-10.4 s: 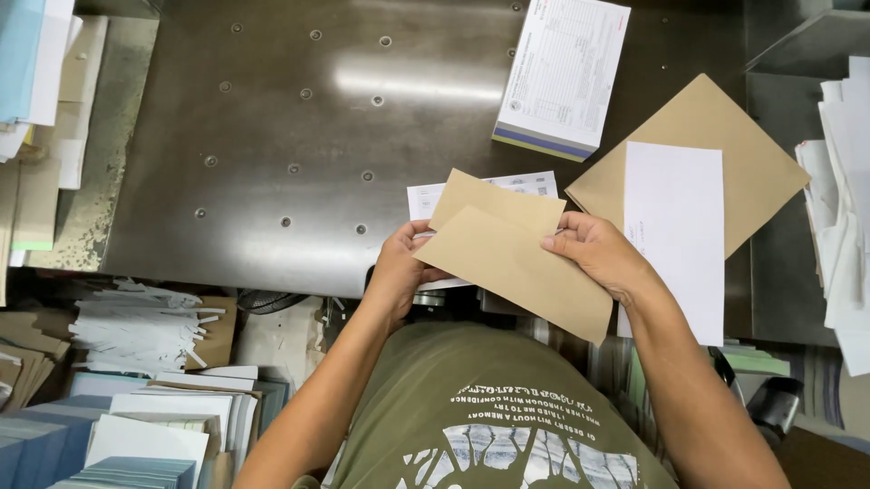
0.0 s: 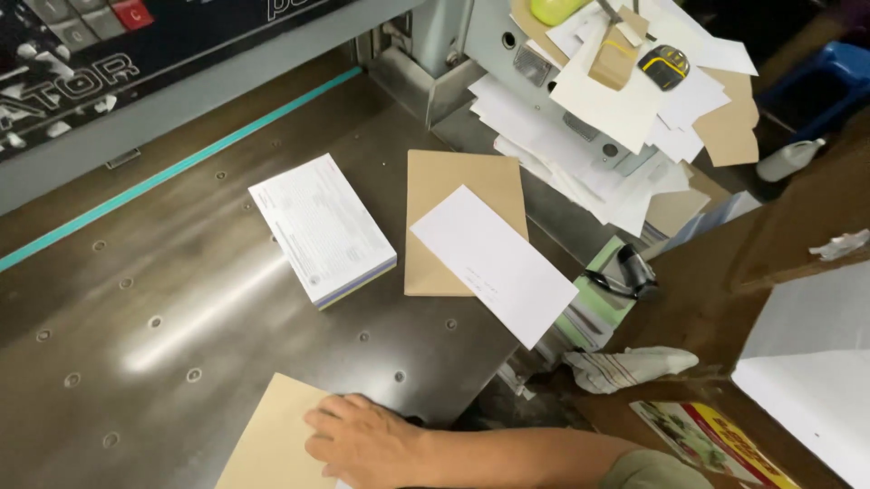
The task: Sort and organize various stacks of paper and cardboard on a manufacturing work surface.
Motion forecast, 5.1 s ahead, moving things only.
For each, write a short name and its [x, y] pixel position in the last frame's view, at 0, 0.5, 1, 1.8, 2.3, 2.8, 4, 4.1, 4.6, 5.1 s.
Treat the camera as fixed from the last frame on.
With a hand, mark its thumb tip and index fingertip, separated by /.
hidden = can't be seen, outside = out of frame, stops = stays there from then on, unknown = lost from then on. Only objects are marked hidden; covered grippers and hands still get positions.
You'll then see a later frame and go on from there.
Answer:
brown kraft paper sheets: [279, 441] [269, 459] [277, 460] [223, 451] [234, 477] outside [236, 479] [231, 485] outside [252, 488]
right hand: [333, 469]/[321, 440] outside/[299, 481] [341, 380]/[332, 335] [277, 409]/[264, 391] [289, 421]/[272, 406] [291, 427]/[291, 415] [302, 408]/[300, 377] [281, 416]/[272, 383] [280, 449]/[268, 435] [306, 436]/[295, 417]

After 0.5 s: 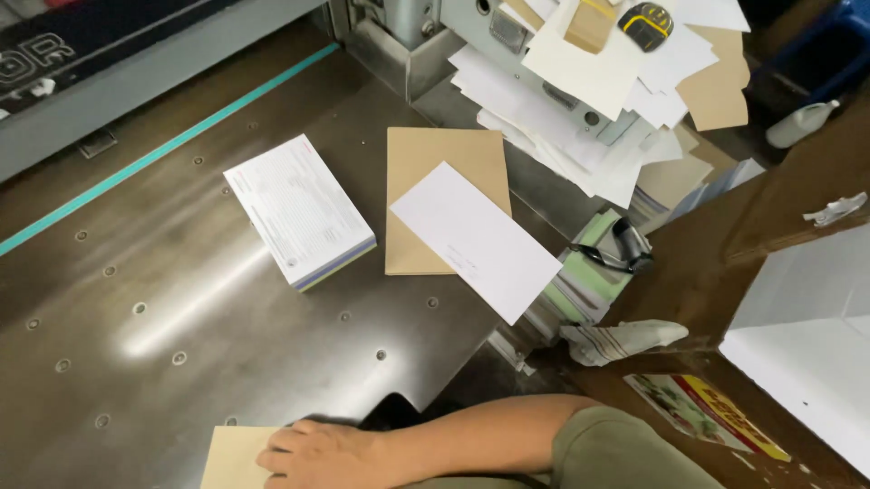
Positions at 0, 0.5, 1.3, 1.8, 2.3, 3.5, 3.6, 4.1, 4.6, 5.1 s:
brown kraft paper sheets: [245, 462] [254, 462] [196, 454] [208, 481] outside [212, 484] outside outside outside [266, 465]
right hand: outside/[276, 483] [317, 380]/[308, 335] [251, 410]/[237, 393] [265, 423]/[247, 408] [265, 428]/[266, 416] [278, 409]/[276, 378] [255, 418]/[247, 385] [255, 451]/[244, 438] [283, 438]/[272, 419] [318, 407]/[312, 390]

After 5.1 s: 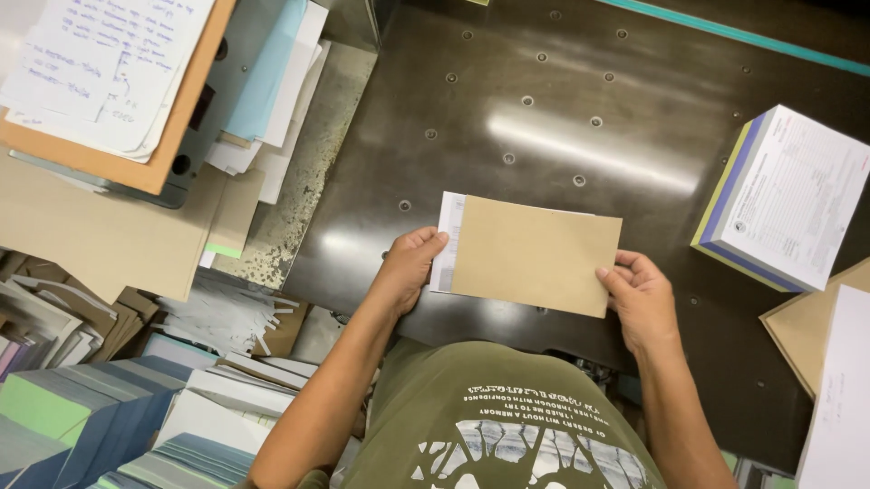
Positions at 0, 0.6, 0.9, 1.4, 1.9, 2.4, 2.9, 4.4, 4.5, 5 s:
brown kraft paper sheets: [536, 255] [571, 264] [565, 260] [549, 272] [546, 266] [533, 263] [505, 259] [441, 221] [432, 225] hidden
thin bunch of white printed forms: [449, 242] [466, 243] [464, 244] [463, 239] [457, 238] [451, 229] [587, 261] [542, 237] [542, 231] [519, 237]
left hand: [446, 234]/[459, 238] [445, 233]/[453, 230] [453, 240]/[456, 229] [454, 242]/[455, 229] [455, 245]/[455, 231] [453, 244]/[453, 233] [455, 247]/[452, 235] [463, 235]/[463, 222] [459, 236]/[455, 221] [464, 242]/[455, 219]
right hand: [602, 269]/[605, 253] [642, 271]/[647, 252] [632, 271]/[638, 254] [623, 273]/[623, 268] [618, 267]/[620, 260] [603, 257]/[605, 246] [590, 261]/[581, 253] [601, 235]/[607, 216] [606, 234]/[615, 216] [581, 246]/[588, 234]

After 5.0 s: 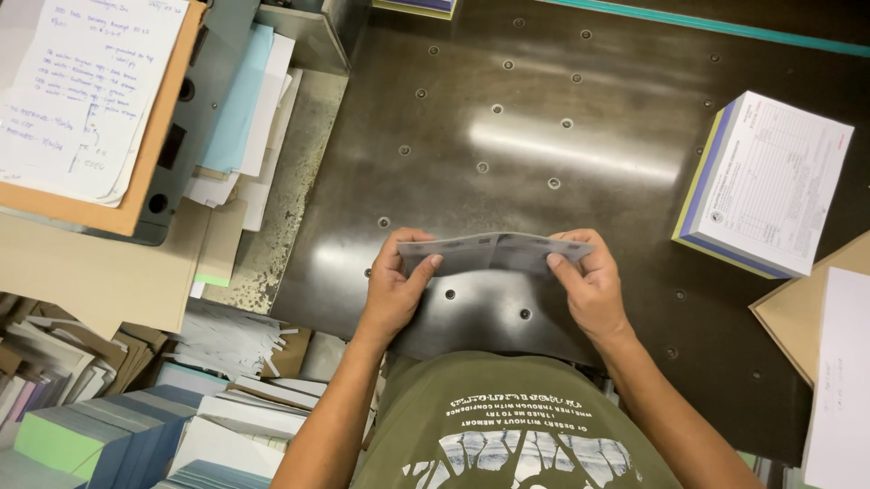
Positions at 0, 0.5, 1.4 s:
thin bunch of white printed forms: [493, 253] [496, 250] [480, 236]
left hand: [439, 261]/[429, 239] [438, 261]/[432, 249] [413, 254]/[412, 230]
right hand: [556, 257]/[561, 245] [552, 261]/[555, 246] [534, 259]/[529, 242]

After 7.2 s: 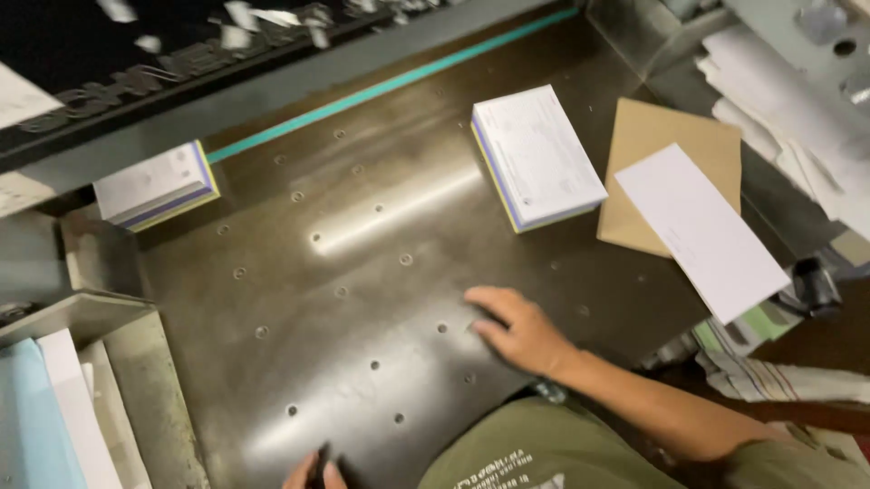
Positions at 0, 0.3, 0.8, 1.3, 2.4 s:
thick stack of white, blue and yellow forms: [538, 155] [538, 155] [528, 153] [466, 133] [370, 121]
right hand: [479, 332]/[473, 300] [638, 239]/[638, 218] [604, 215]/[584, 199] [577, 153]/[566, 123] [441, 124]/[426, 124]

